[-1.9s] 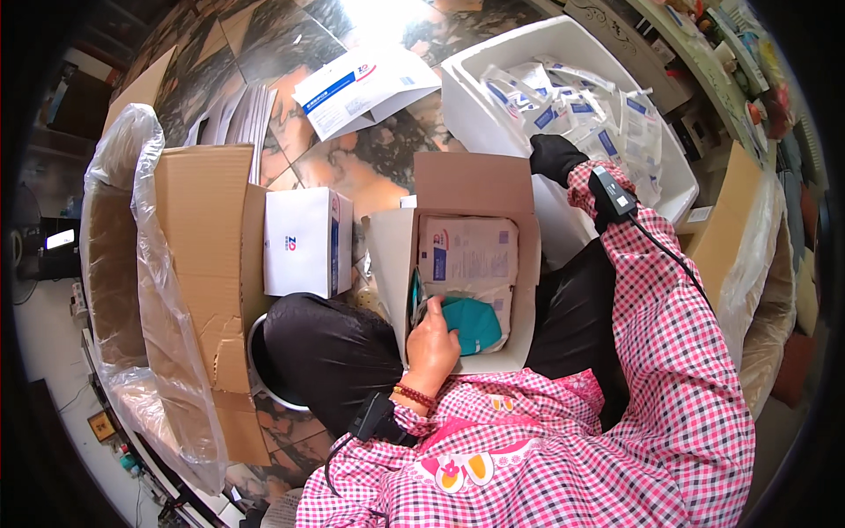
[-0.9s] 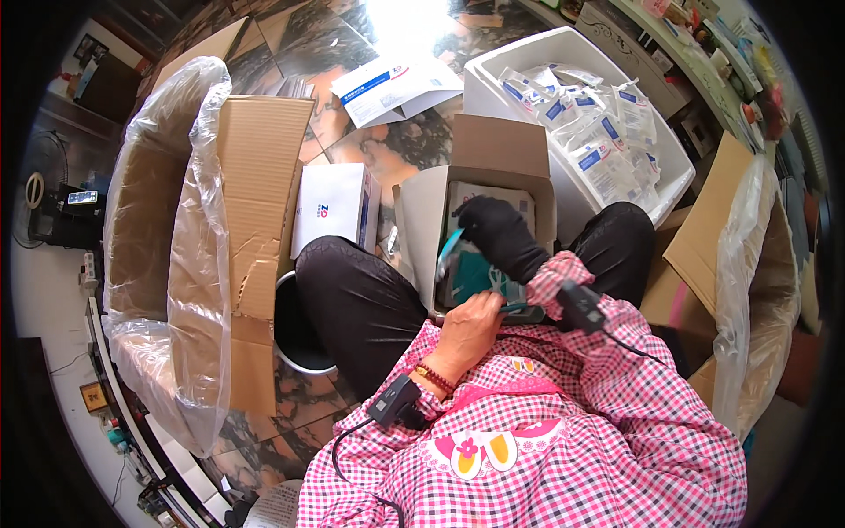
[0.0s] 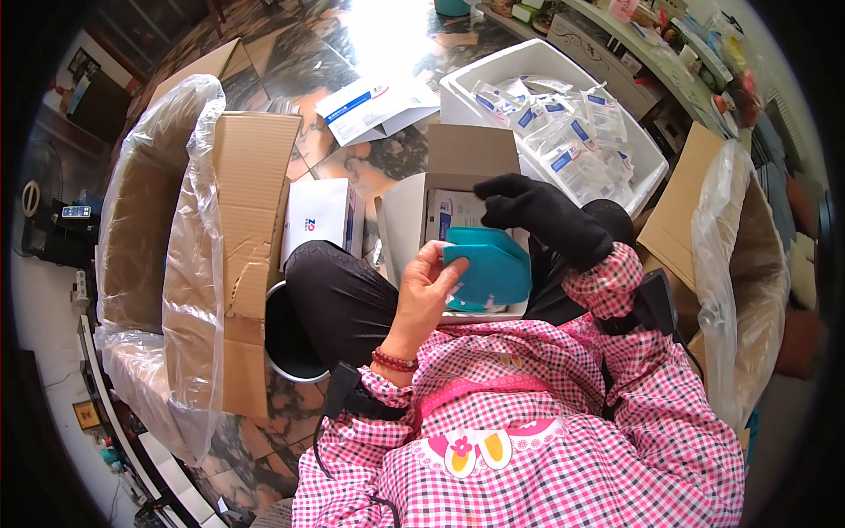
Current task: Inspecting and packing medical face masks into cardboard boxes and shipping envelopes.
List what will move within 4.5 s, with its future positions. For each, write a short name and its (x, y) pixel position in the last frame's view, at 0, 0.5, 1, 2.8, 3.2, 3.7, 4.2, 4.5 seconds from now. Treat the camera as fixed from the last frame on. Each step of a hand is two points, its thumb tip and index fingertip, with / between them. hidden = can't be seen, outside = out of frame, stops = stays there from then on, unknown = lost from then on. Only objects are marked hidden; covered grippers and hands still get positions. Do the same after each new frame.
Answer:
stack of teal face masks: (486, 269) (530, 169) (503, 198) (564, 197) (582, 170) (563, 239) (460, 317) (464, 344)
left hand: (467, 260)/(466, 256) (452, 278)/(452, 252) (467, 267)/(461, 252) (445, 273)/(442, 278) (452, 293)/(449, 290) (415, 275)/(411, 275) (439, 304)/(444, 281) (425, 319)/(419, 312)
right hand: (491, 207)/(477, 196) (552, 180)/(554, 168) (523, 207)/(522, 190) (573, 193)/(557, 181) (592, 167)/(581, 158) (574, 247)/(549, 202) (457, 308)/(456, 300) (461, 340)/(456, 334)

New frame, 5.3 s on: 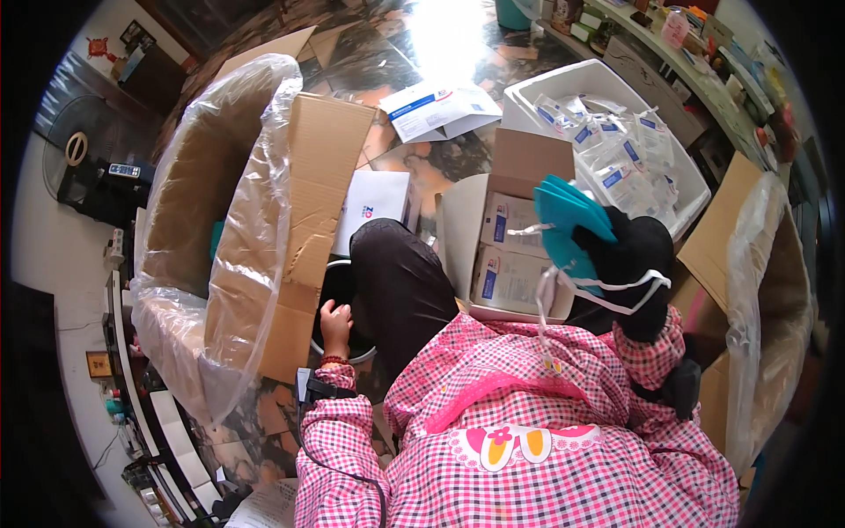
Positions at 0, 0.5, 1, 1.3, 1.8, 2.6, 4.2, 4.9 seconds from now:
stack of teal face masks: (570, 224) (513, 235) (619, 160) (641, 162) (506, 322) (522, 398) (615, 283) (531, 266)
left hand: (345, 305)/(330, 299) (511, 270)/(507, 237) (528, 290)/(533, 301) (502, 289)/(511, 302) (504, 319)/(512, 297) (458, 353)/(450, 355) (343, 344)/(354, 336) (421, 296)/(413, 284)
right hand: (572, 236)/(569, 212) (542, 246)/(535, 210) (628, 169)/(622, 159) (666, 165)/(649, 146) (510, 314)/(501, 278) (523, 384)/(503, 373) (640, 266)/(605, 255) (541, 260)/(542, 248)

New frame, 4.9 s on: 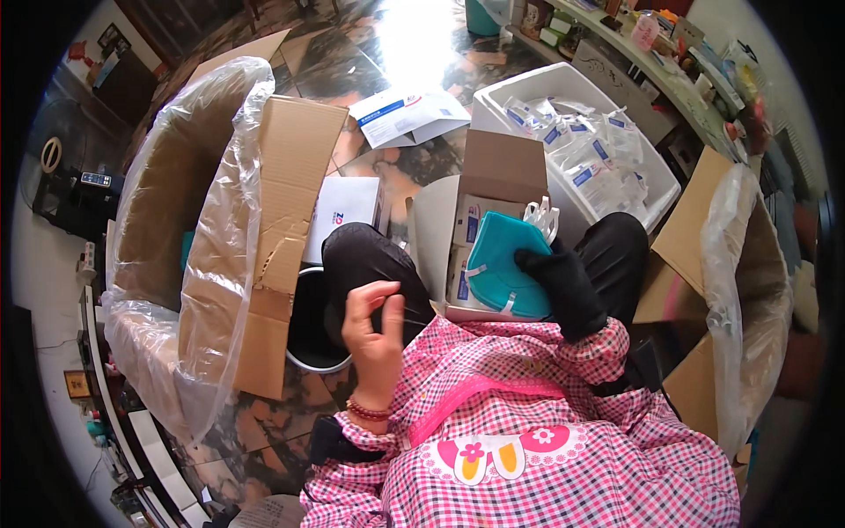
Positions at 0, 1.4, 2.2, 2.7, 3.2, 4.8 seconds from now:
stack of teal face masks: (508, 264) (488, 300) (335, 244) (478, 314) (475, 305) (364, 249)
bunch of white elastic straps: (541, 219) (501, 244) (455, 270) (490, 247) (496, 253) (540, 269)
left hand: (399, 298)/(391, 286) (483, 289)/(474, 262) (337, 232)/(349, 226) (481, 261)/(471, 269) (471, 239)/(465, 261) (350, 195)/(370, 216)
right hand: (518, 257)/(519, 246) (501, 254)/(495, 250) (528, 288)/(523, 290) (483, 265)/(472, 254) (494, 302)/(488, 288) (539, 278)/(532, 271)

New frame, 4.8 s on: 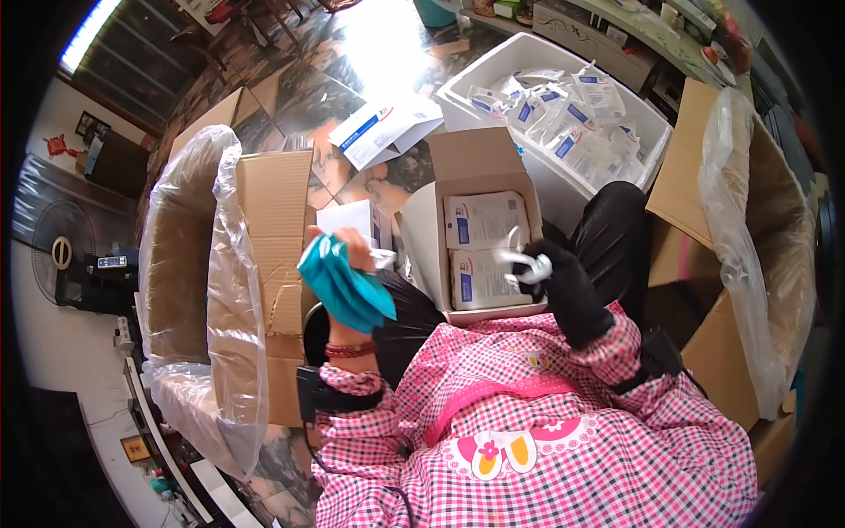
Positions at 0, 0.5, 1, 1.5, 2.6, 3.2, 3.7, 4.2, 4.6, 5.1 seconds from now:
stack of teal face masks: (346, 284) (405, 308) (457, 319) (474, 326) (477, 314) (467, 307) (346, 292) (156, 298) hidden hidden
bunch of white elastic straps: (523, 263) (462, 262) (489, 271) (483, 264) (508, 310) (519, 248) (516, 337) (801, 193) (767, 263) hidden
left hand: (321, 237)/(344, 251) (374, 246)/(421, 282) (416, 256)/(453, 277) (471, 271)/(464, 282) (472, 256)/(469, 275) (452, 237)/(464, 266) (300, 241)/(318, 265) (124, 292)/(122, 285) (188, 256)/(178, 252) (343, 241)/(342, 233)
right hand: (523, 272)/(516, 266) (451, 285)/(446, 272) (495, 287)/(490, 270) (488, 281)/(485, 258) (513, 336)/(510, 332) (519, 272)/(518, 254) (501, 298)/(482, 293) (795, 289)/(793, 269) (785, 241)/(786, 234) (775, 223)/(779, 233)

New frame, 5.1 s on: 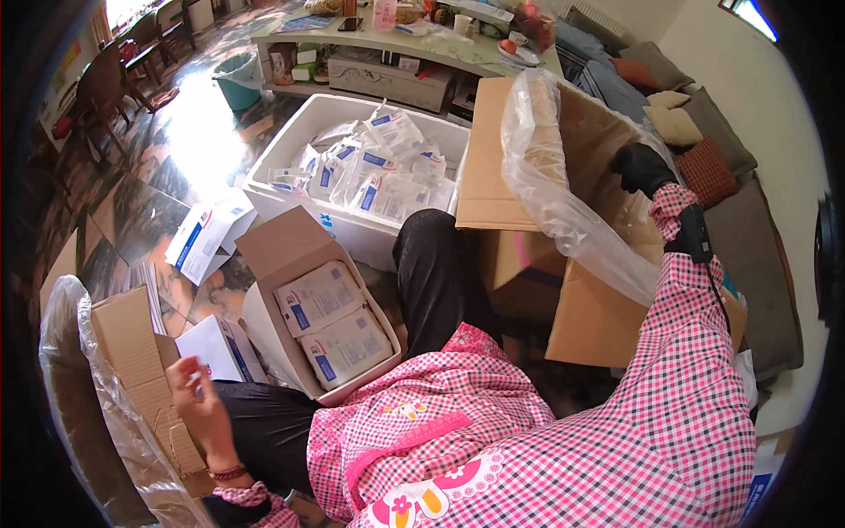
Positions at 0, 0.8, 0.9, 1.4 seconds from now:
left hand: (198, 370)/(194, 362) (343, 377)/(318, 366) (341, 370)/(312, 358) (333, 358)/(308, 352)
right hand: (609, 166)/(617, 172) (345, 338)/(321, 312) (346, 340)/(316, 319) (337, 347)/(319, 326)

